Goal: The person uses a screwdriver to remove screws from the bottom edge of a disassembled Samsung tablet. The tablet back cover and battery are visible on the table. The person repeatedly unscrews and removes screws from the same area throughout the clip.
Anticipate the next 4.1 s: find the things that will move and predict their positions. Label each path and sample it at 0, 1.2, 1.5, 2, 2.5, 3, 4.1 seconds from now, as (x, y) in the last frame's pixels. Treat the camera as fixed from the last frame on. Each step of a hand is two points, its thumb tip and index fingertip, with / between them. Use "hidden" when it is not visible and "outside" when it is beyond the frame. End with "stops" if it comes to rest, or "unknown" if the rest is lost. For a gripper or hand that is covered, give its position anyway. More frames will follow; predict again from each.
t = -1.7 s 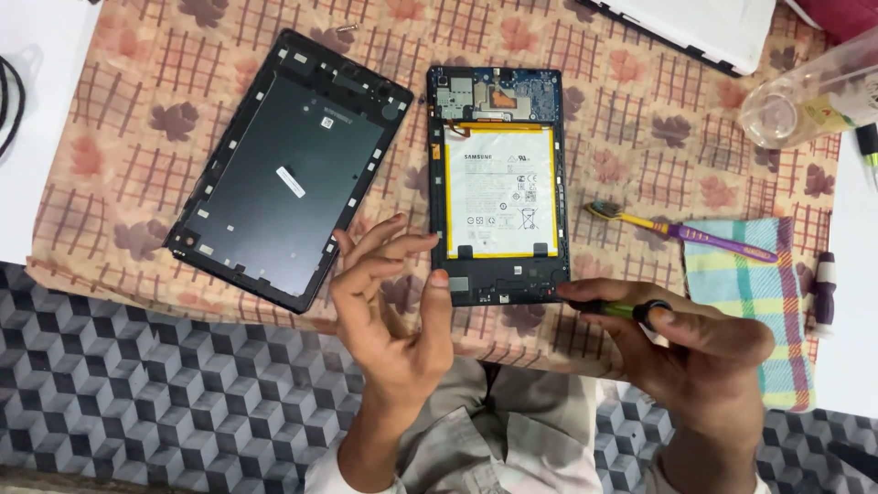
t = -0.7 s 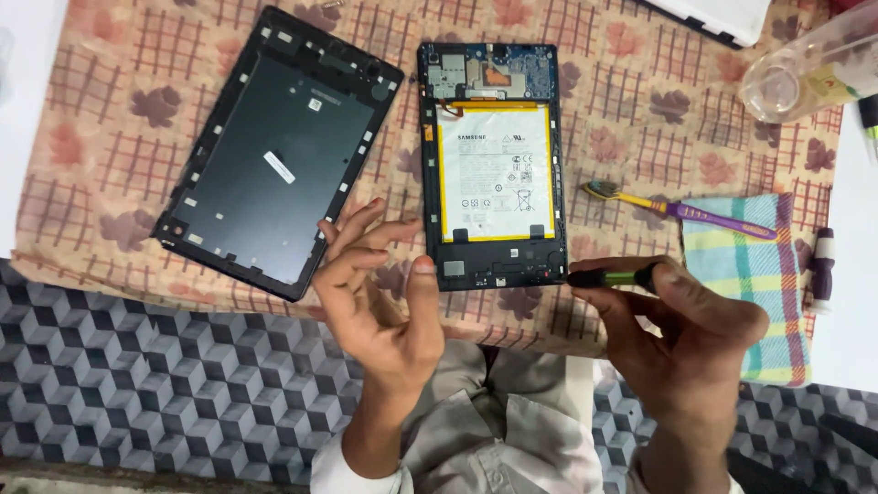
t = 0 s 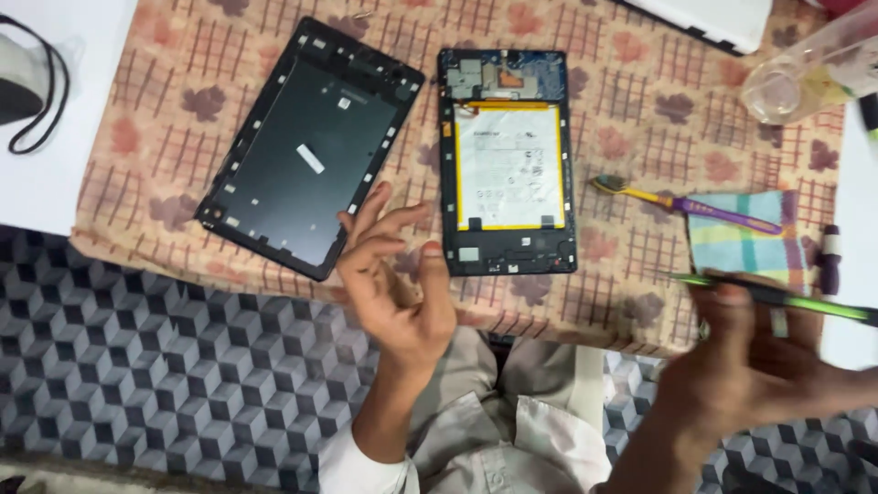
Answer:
green and black screwdriver: (782, 298) (698, 331) (701, 315) (662, 253) (652, 261) (656, 254) (652, 276)
left hand: (429, 246)/(400, 246) (472, 234)/(429, 196) (461, 242)/(432, 212) (310, 187)/(306, 161) (341, 154)/(342, 149) (331, 145)/(341, 136) (526, 253)/(510, 229)
right hand: (729, 292)/(835, 326) (645, 304)/(703, 321) (649, 299)/(741, 314) (634, 251)/(707, 240) (630, 262)/(700, 248) (639, 254)/(710, 239) (625, 271)/(704, 266)

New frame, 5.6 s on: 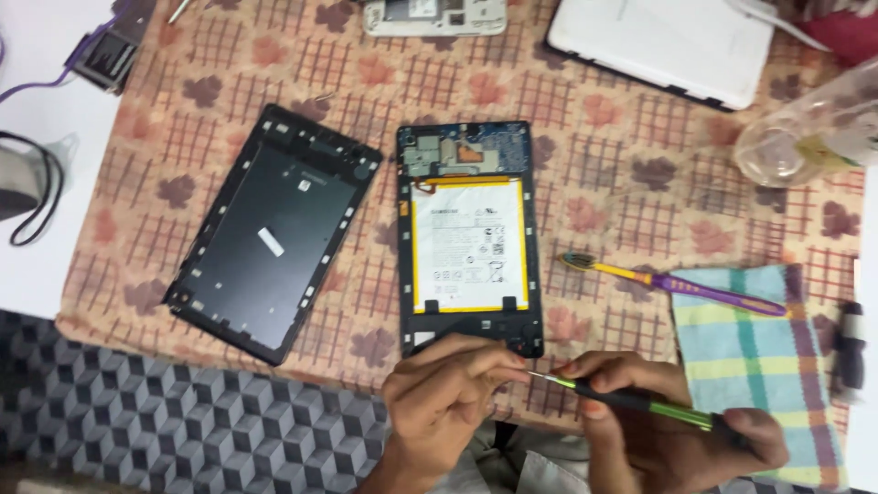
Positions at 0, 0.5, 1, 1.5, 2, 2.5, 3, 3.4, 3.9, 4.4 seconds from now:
green and black screwdriver: (638, 402) (640, 389) (667, 401) (695, 395) (712, 427) (708, 441) (700, 445) (691, 459) (691, 432) (701, 434)
left hand: (514, 374)/(467, 402) (503, 361)/(495, 373) (515, 350)/(480, 347) (578, 382)/(514, 338) (589, 374)/(511, 329) (569, 396)/(513, 332) (569, 401)/(505, 377) (563, 394)/(500, 394) (563, 380)/(517, 384) (576, 383)/(534, 383)
right hand: (592, 393)/(702, 410) (591, 375)/(701, 393) (628, 399)/(752, 391) (678, 391)/(793, 386) (669, 404)/(787, 416) (671, 424)/(819, 449) (655, 428)/(800, 448) (635, 429)/(746, 448) (642, 411)/(753, 445) (659, 413)/(767, 444)

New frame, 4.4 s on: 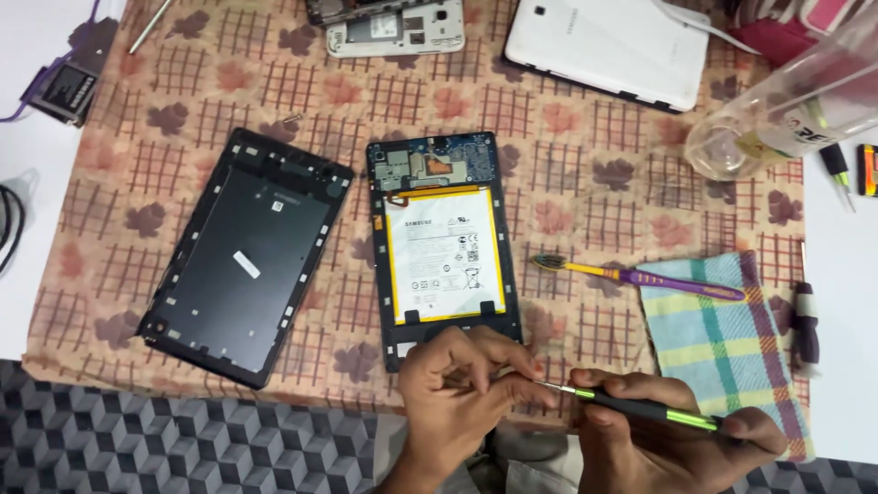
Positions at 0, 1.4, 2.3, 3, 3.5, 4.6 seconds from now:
green and black screwdriver: (639, 409) (593, 378) (566, 386) (501, 374) (503, 381) (528, 376)
left hand: (526, 374)/(486, 379) (466, 364)/(430, 284) (471, 372)/(437, 283) stops
right hand: (602, 394)/(694, 412) (552, 367)/(641, 370) (526, 375)/(601, 375) (494, 406)/(514, 353) (499, 409)/(515, 364) (513, 411)/(575, 334)

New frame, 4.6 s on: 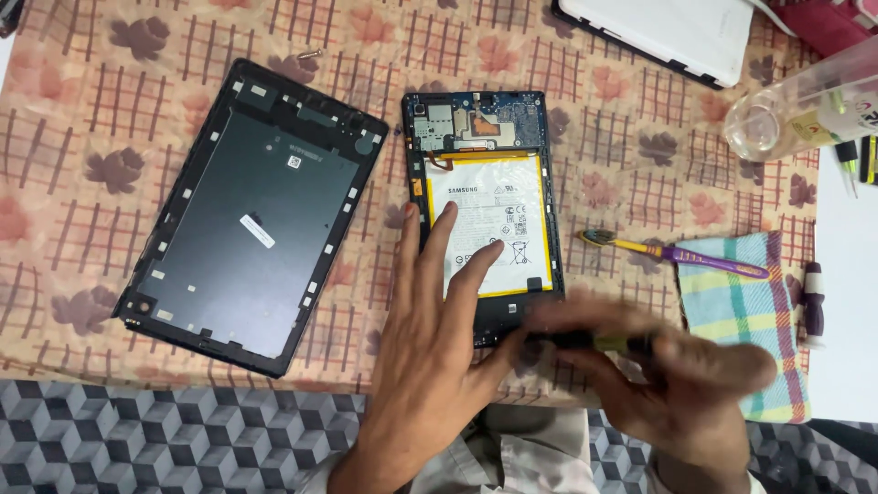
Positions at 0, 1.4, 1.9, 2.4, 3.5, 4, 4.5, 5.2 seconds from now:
green and black screwdriver: (597, 340) (596, 352) (590, 328) (575, 337) (602, 345) (588, 338) (581, 357) (572, 317)
left hand: (518, 343)/(492, 242) (515, 336)/(496, 246) (512, 336)/(494, 247) (507, 335)/(496, 246) (515, 341)/(506, 257) (509, 341)/(502, 257) (511, 341)/(517, 260) (506, 343)/(510, 278)
right hand: (582, 378)/(648, 294) (577, 367)/(600, 332) (554, 363)/(627, 332) (556, 374)/(603, 334) (559, 375)/(646, 324) (565, 364)/(612, 328) (550, 359)/(608, 327) (563, 344)/(576, 312)

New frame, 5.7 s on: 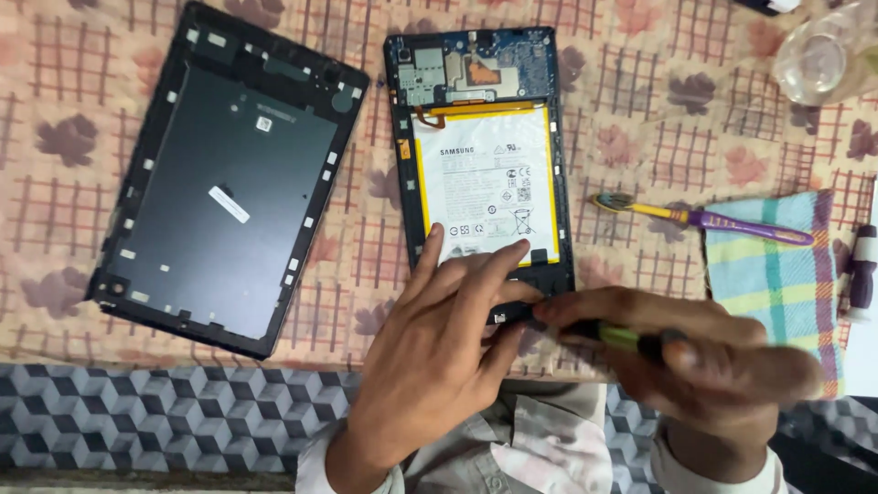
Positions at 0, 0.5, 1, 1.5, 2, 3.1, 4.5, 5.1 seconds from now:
green and black screwdriver: (612, 335) (619, 354) (612, 322) (604, 331) (605, 336) (666, 297) (615, 333) (622, 345)
left hand: (518, 333)/(514, 240) (520, 335)/(507, 223) (539, 343)/(514, 235) (532, 337)/(511, 232) (521, 338)/(509, 231) (524, 326)/(510, 224) (513, 326)/(501, 217) (510, 332)/(499, 231)
right hand: (608, 367)/(672, 328) (567, 342)/(587, 306) (606, 344)/(690, 311) (600, 358)/(634, 313) (575, 351)/(653, 312) (629, 306)/(756, 301) (613, 338)/(654, 308) (583, 335)/(716, 366)

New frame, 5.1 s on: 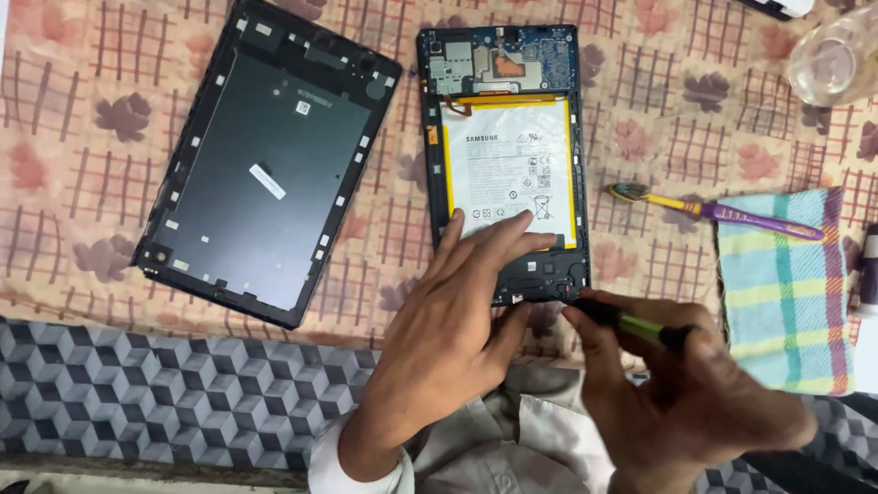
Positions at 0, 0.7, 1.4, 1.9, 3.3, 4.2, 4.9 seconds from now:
green and black screwdriver: (628, 322) (651, 319) (680, 312) (644, 308) (734, 246) (704, 274) (659, 250)
left hand: (523, 310)/(517, 211) (522, 309)/(522, 215) (524, 300)/(537, 204) (505, 305)/(513, 214) (534, 310)/(521, 204) (501, 280)/(469, 196) (285, 208)/(280, 183)
right hand: (593, 316)/(716, 339) (624, 338)/(626, 298) (639, 316)/(649, 250) (614, 316)/(567, 265) (720, 261)/(802, 217) (675, 285)/(799, 255) (625, 263)/(629, 244)

